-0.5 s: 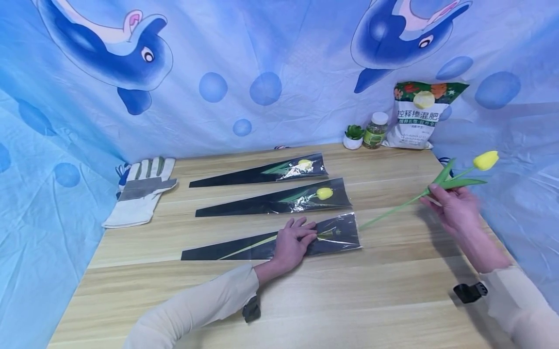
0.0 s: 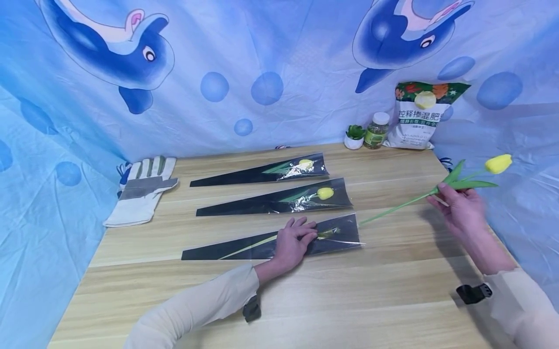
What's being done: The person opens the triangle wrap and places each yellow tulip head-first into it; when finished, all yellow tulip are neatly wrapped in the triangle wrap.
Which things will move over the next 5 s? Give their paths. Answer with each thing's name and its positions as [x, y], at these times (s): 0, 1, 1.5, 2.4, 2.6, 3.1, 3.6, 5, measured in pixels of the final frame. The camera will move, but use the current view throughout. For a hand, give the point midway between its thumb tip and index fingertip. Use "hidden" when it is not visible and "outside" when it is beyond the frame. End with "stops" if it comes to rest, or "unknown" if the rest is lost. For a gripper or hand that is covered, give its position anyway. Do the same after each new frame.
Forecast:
yellow tulip with green stem: [438, 189] [412, 201] [405, 203] [398, 207] [397, 207] [388, 211] [382, 216] [358, 223]
right hand: [442, 184] [413, 194] [408, 197] [419, 193] [420, 194] [411, 201] [416, 208] [384, 214]

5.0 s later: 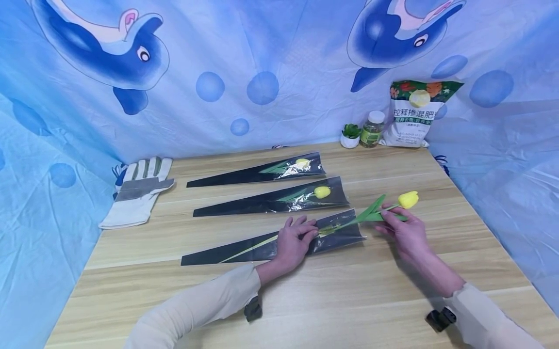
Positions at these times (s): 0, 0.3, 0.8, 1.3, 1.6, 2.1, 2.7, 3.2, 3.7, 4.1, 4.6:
yellow tulip with green stem: [355, 221] [351, 223] [345, 226] [344, 227] [338, 227] [333, 229] [330, 231] [330, 231] [325, 232] [316, 233] [306, 234]
right hand: [380, 212] [376, 214] [369, 219] [371, 219] [366, 221] [368, 226] [376, 231] [389, 221] [381, 222] [371, 224] [363, 225]

